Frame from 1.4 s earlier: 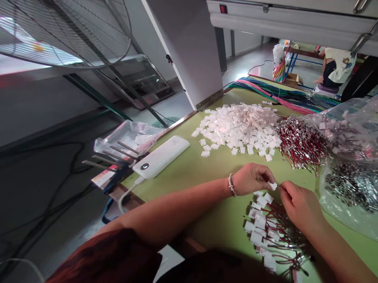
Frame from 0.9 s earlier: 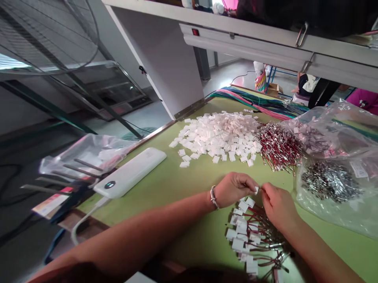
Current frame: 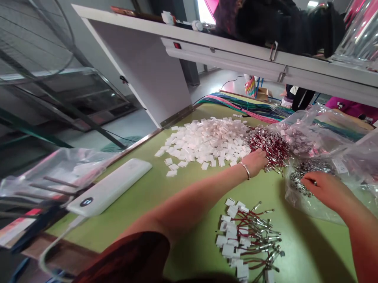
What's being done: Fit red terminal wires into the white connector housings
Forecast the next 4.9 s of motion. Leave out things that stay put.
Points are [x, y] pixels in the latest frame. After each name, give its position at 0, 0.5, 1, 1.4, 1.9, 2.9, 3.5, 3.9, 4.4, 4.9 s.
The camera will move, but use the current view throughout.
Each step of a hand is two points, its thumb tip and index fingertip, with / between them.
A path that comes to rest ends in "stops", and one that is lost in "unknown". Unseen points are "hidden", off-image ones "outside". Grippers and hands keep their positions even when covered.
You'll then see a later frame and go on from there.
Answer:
red terminal wire: hidden [262, 158] [269, 159] [278, 168] [277, 177] [254, 183] [257, 192] stops
red terminal wire: hidden hidden hidden hidden hidden hidden [272, 166] [271, 167] [274, 168] [274, 178]
left hand: [264, 165]/[264, 165] [266, 161]/[267, 162] [270, 161]/[272, 163] [281, 172]/[276, 176] [276, 177]/[277, 181] [272, 151]/[270, 161] [272, 164]/[270, 171] [274, 168]/[272, 172] [278, 174]/[276, 177] [272, 180]/[275, 184]
right hand: [302, 180]/[304, 188] [294, 177]/[294, 182] [289, 173]/[287, 175] [286, 173]/[282, 173] [281, 179]/[284, 191] [267, 189]/[268, 192] unknown

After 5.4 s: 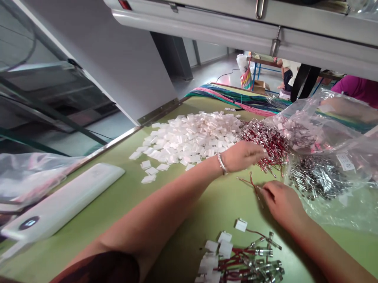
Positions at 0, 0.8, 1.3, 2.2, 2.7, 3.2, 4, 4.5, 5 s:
red terminal wire: [249, 183] [250, 198] stops
red terminal wire: hidden [266, 162] [269, 168] [274, 169] [271, 184] [250, 198] stops
red terminal wire: hidden hidden hidden hidden hidden [267, 166] [275, 175] [275, 184] [254, 196]
left hand: [266, 161]/[267, 165] [267, 160]/[262, 168] [270, 165]/[271, 173] [276, 176]/[277, 178] [274, 183]/[275, 187] [268, 162]/[262, 161] [276, 177]/[276, 180] [274, 184]/[271, 188] [260, 169]/[250, 165]
right hand: [265, 189]/[265, 194] [302, 176]/[300, 177] [303, 177]/[297, 177] [284, 178]/[279, 177] [280, 186]/[280, 193] unknown

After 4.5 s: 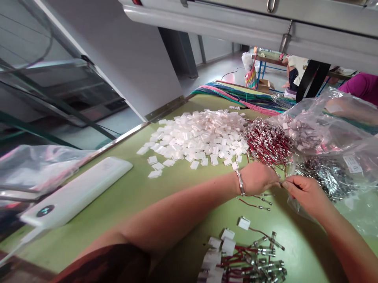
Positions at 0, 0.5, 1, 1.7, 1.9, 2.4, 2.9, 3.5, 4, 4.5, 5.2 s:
red terminal wire: [279, 184] [257, 195] stops
red terminal wire: hidden hidden hidden hidden hidden [260, 155] [269, 167] [278, 167] [280, 174] [272, 182] [244, 211]
left hand: [278, 184]/[275, 187] [264, 168]/[254, 164] [238, 173]/[240, 171] [266, 165]/[265, 167] [267, 159]/[267, 161] [264, 161]/[266, 147] [261, 175]/[264, 173] [276, 169]/[275, 174] [277, 174]/[276, 179] [273, 173]/[264, 172] [239, 165]/[242, 163]
right hand: [284, 183]/[287, 196] [273, 192]/[277, 206] [293, 180]/[293, 186] [304, 177]/[304, 177] [303, 176]/[302, 178] [306, 174]/[305, 175] [310, 171]/[307, 170] [288, 175]/[285, 175] [286, 177]/[282, 179] [279, 187]/[277, 194] [305, 174]/[303, 173]

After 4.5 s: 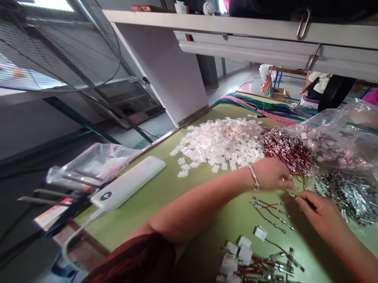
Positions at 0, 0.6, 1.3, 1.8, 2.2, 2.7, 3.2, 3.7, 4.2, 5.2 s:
red terminal wire: [291, 193] [262, 221] stops
red terminal wire: hidden [268, 169] [268, 173] [285, 168] [299, 183] [295, 195] [275, 204] stops
left hand: [291, 184]/[282, 182] [256, 172]/[259, 170] [269, 168]/[271, 171] [286, 169]/[287, 174] [297, 186]/[298, 190] [293, 197]/[292, 198] [267, 177]/[269, 179] [289, 158]/[286, 160] [297, 184]/[318, 176] [288, 169]/[288, 176]
right hand: [298, 200]/[295, 207] [327, 189]/[324, 188] [321, 191]/[324, 196] [319, 186]/[317, 184] [307, 192]/[302, 190] [300, 200]/[298, 208] [312, 195]/[305, 192] [305, 192]/[300, 182] [305, 191]/[303, 200] [324, 199]/[317, 192]

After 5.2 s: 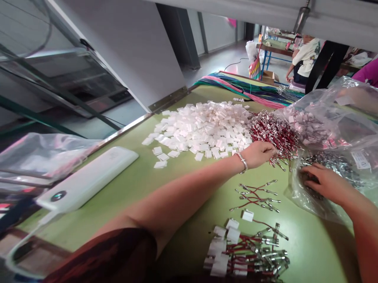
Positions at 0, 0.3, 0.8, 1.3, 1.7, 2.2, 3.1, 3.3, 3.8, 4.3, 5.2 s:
red terminal wire: [274, 155] [273, 156] [281, 163] [283, 170] [279, 177] [259, 189] hidden hidden hidden hidden hidden
red terminal wire: hidden hidden hidden hidden hidden hidden [266, 146] [276, 152] [285, 166] [270, 178] hidden
left hand: [274, 152]/[275, 160] [274, 154]/[273, 162] [283, 165]/[283, 171] [281, 171]/[277, 175] [278, 177]/[276, 176] [274, 158]/[272, 158] [271, 137]/[267, 141] [280, 149]/[277, 156] [286, 167]/[284, 175] [275, 178]/[266, 182] [281, 159]/[282, 162]
right hand: [307, 178]/[301, 173] [303, 173]/[301, 173] [295, 169]/[295, 171] [290, 175]/[286, 177] [284, 182]/[285, 192] [313, 163]/[313, 168] [314, 167]/[313, 168] [304, 168]/[300, 164] [295, 173]/[289, 174] [300, 168]/[296, 165] [311, 174]/[312, 179]

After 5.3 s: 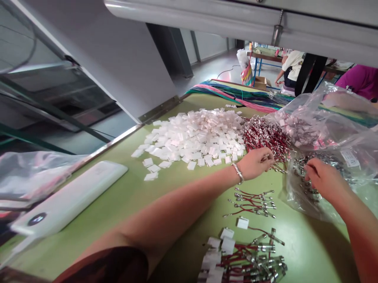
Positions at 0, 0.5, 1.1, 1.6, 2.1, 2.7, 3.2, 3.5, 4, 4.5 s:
red terminal wire: [270, 161] [277, 169] [272, 181] [261, 191] [261, 191] [261, 191] [261, 191] [261, 191] hidden hidden
red terminal wire: hidden hidden hidden hidden [274, 165] [279, 170] [278, 173] [278, 177] [278, 187] [261, 194]
left hand: [273, 162]/[275, 164] [278, 171]/[280, 176] [266, 182]/[266, 186] [266, 151]/[265, 160] [273, 165]/[268, 172] [278, 172]/[276, 179] [278, 175]/[274, 182] [277, 180]/[271, 188] [277, 183]/[271, 182] [269, 169]/[269, 170]
right hand: [304, 169]/[304, 174] [285, 174]/[281, 175] [283, 178]/[282, 186] [302, 166]/[303, 169] [296, 179]/[296, 178] [285, 174]/[283, 176] [283, 175]/[282, 181] [282, 179]/[285, 186] [279, 191]/[284, 202] [303, 167]/[305, 176]

